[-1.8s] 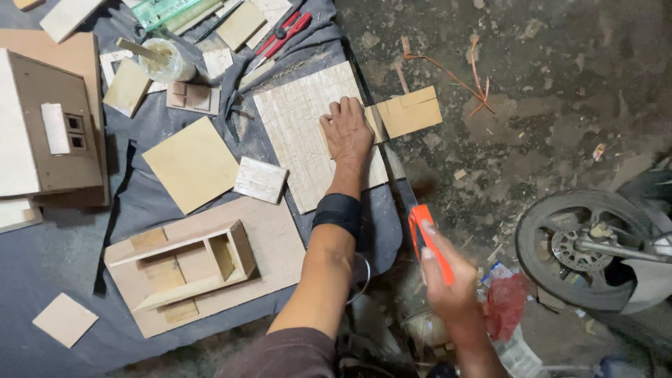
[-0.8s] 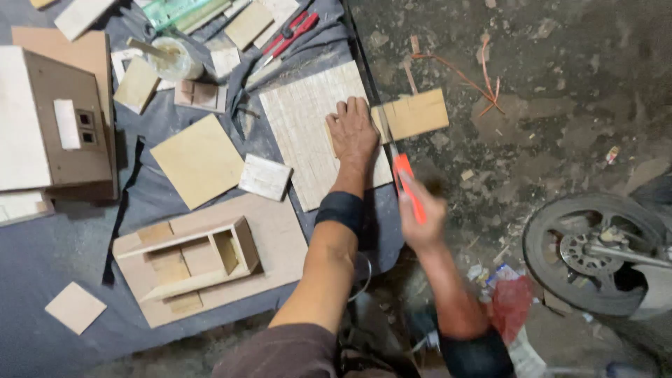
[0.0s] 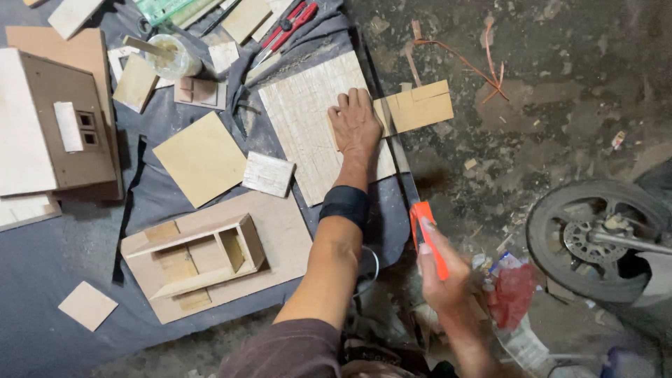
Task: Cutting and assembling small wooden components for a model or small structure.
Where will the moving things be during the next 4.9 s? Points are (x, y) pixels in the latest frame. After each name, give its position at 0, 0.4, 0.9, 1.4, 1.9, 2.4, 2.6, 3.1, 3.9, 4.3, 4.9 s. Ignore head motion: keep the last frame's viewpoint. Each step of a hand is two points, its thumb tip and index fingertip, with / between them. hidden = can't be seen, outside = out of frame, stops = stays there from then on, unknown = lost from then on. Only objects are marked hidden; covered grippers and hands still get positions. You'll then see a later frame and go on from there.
hand saw with orange handle: (407, 189) (403, 176) (411, 191) (413, 183) (411, 186) (412, 192) (391, 114) (390, 119) (400, 135) (406, 178) (394, 120)
right hand: (427, 244)/(426, 221) (416, 237)/(419, 214) (427, 252)/(427, 226) (432, 246)/(429, 220) (432, 249)/(432, 223) (433, 255)/(431, 231) (399, 162)/(400, 143) (401, 170)/(400, 149) (412, 183)/(412, 163) (426, 233)/(425, 209) (409, 181)/(408, 163)

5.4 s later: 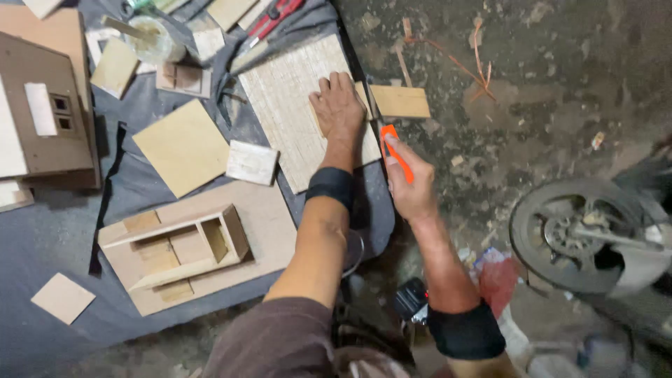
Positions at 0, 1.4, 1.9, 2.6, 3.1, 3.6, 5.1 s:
hand saw with orange handle: (377, 111) (530, 64) outside outside outside outside outside
small tan plywood piece: (340, 111) (352, 153) (343, 157) (291, 68) (300, 19) outside outside
left hand: (350, 90)/(347, 86) (370, 142)/(356, 124) (331, 139)/(326, 135) (280, 59)/(260, 47) (288, 6)/(268, 13) outside outside
right hand: (387, 158)/(383, 139) (617, 82)/(608, 54) outside outside outside outside outside

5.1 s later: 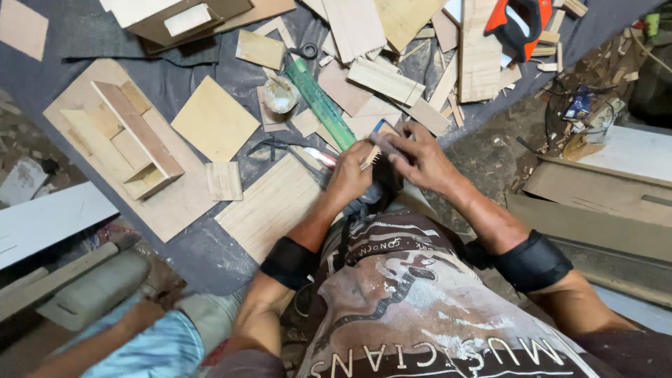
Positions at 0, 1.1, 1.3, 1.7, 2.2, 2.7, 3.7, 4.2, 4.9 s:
small tan plywood piece: (369, 161) (343, 182) (309, 189) (297, 205) (283, 228) (277, 230) (273, 226) (275, 230) (280, 229)
sanding block with blue edge: (386, 142) (365, 147) (386, 161) (371, 198) (302, 210) (304, 234) (272, 204) (281, 215) (307, 239)
left hand: (369, 162)/(376, 144) (349, 182)/(353, 164) (310, 194)/(302, 172) (308, 224)/(281, 193) (294, 243)/(272, 220) (287, 246)/(267, 222) stops
right hand: (389, 170)/(382, 149) (368, 171)/(364, 142) (388, 179)/(387, 151) (374, 213)/(369, 188) (306, 223)/(304, 205) (308, 248)/(305, 231) (279, 222)/(272, 206) (282, 227)/(276, 210) (308, 253)/(304, 238)

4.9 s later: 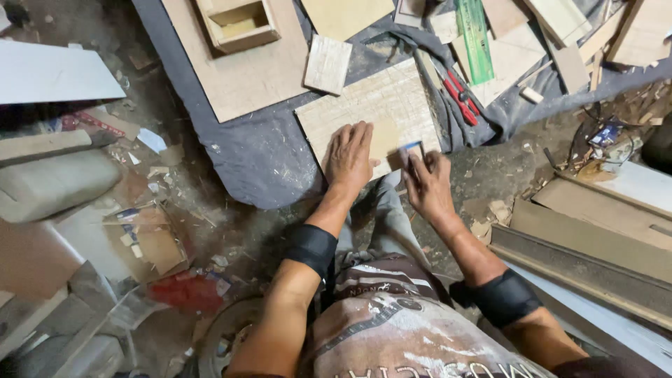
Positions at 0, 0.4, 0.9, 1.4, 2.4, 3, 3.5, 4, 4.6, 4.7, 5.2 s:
small tan plywood piece: (379, 139) (376, 135) (373, 137) (374, 138) (368, 141) (374, 148) (382, 150) (378, 142) (360, 133) stops
sanding block with blue edge: (412, 158) (400, 140) (386, 110) (393, 130) (394, 143) (408, 138) (369, 168) (435, 133) (395, 148) (398, 151) (391, 151)
left hand: (377, 163)/(370, 124) (378, 160)/(370, 121) (372, 158)/(369, 122) (376, 160)/(369, 122) (361, 170)/(353, 136) (365, 159)/(366, 149) (361, 166)/(363, 151) (367, 155)/(363, 148) (368, 149)/(341, 111) (366, 153)/(351, 115) (364, 153)/(346, 110)
right hand: (405, 175)/(411, 154) (393, 161)/(399, 138) (381, 139)/(388, 114) (384, 148)/(392, 125) (395, 162)/(393, 139) (402, 157)/(408, 133) (364, 190)/(364, 167) (424, 150)/(431, 131) (399, 169)/(399, 147) (401, 171)/(402, 149) (391, 168)/(391, 149)

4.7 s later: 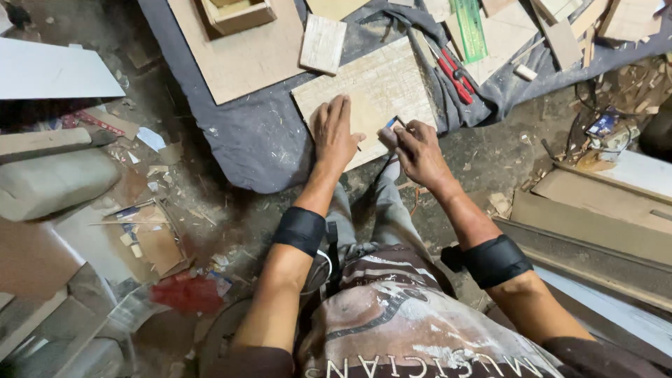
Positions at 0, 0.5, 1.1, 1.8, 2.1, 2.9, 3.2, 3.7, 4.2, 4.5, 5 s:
small tan plywood piece: (360, 119) (358, 116) (349, 117) (376, 120) (373, 122) (377, 123) (374, 124) (372, 117) stops
sanding block with blue edge: (394, 133) (387, 132) (366, 101) (399, 130) (392, 119) (401, 130) (392, 110) (396, 133) (384, 119) (387, 139) (388, 108)
left hand: (363, 137)/(347, 98) (360, 137)/(342, 93) (350, 135)/(343, 94) (368, 148)/(372, 112) (363, 145)/(374, 109) (361, 144)/(377, 111) (363, 148)/(374, 110) (372, 145)/(359, 116) (370, 144)/(366, 116) stops
right hand: (398, 153)/(398, 131) (388, 149)/(387, 129) (362, 117)/(365, 95) (401, 143)/(400, 121) (393, 137)/(397, 115) (392, 143)/(398, 121) (384, 127)/(388, 105) (400, 152)/(401, 131) (378, 135)/(389, 111) (384, 151)/(394, 129) (379, 124)/(387, 99)

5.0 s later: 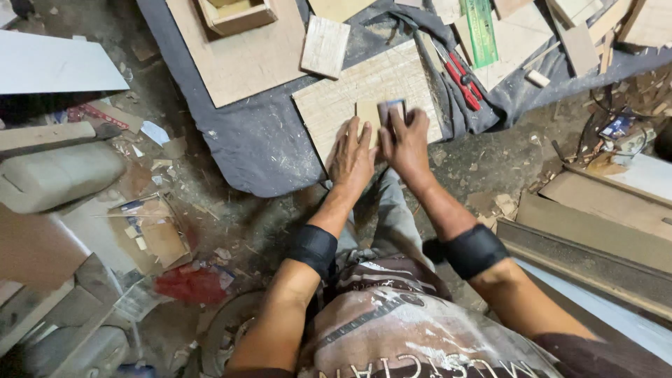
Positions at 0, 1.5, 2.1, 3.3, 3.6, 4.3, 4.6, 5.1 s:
small tan plywood piece: (372, 124) (377, 130) (376, 137) (367, 134) (385, 159) (374, 157) (374, 155) (356, 177)
sanding block with blue edge: (392, 116) (386, 122) (389, 132) (451, 133) (424, 131) (431, 151) (386, 157) (382, 137)
left hand: (376, 151)/(368, 124) (373, 142)/(371, 134) (365, 146)/(369, 137) (368, 140)/(366, 128) (386, 160)/(383, 149) (374, 135)/(382, 131) (348, 125)/(381, 105) (331, 150)/(373, 148)
right hand: (381, 132)/(390, 106) (389, 139)/(390, 122) (393, 151)/(392, 129) (453, 142)/(451, 128) (431, 150)/(427, 126) (435, 175)/(436, 146) (394, 182)/(391, 162) (386, 162)/(384, 143)

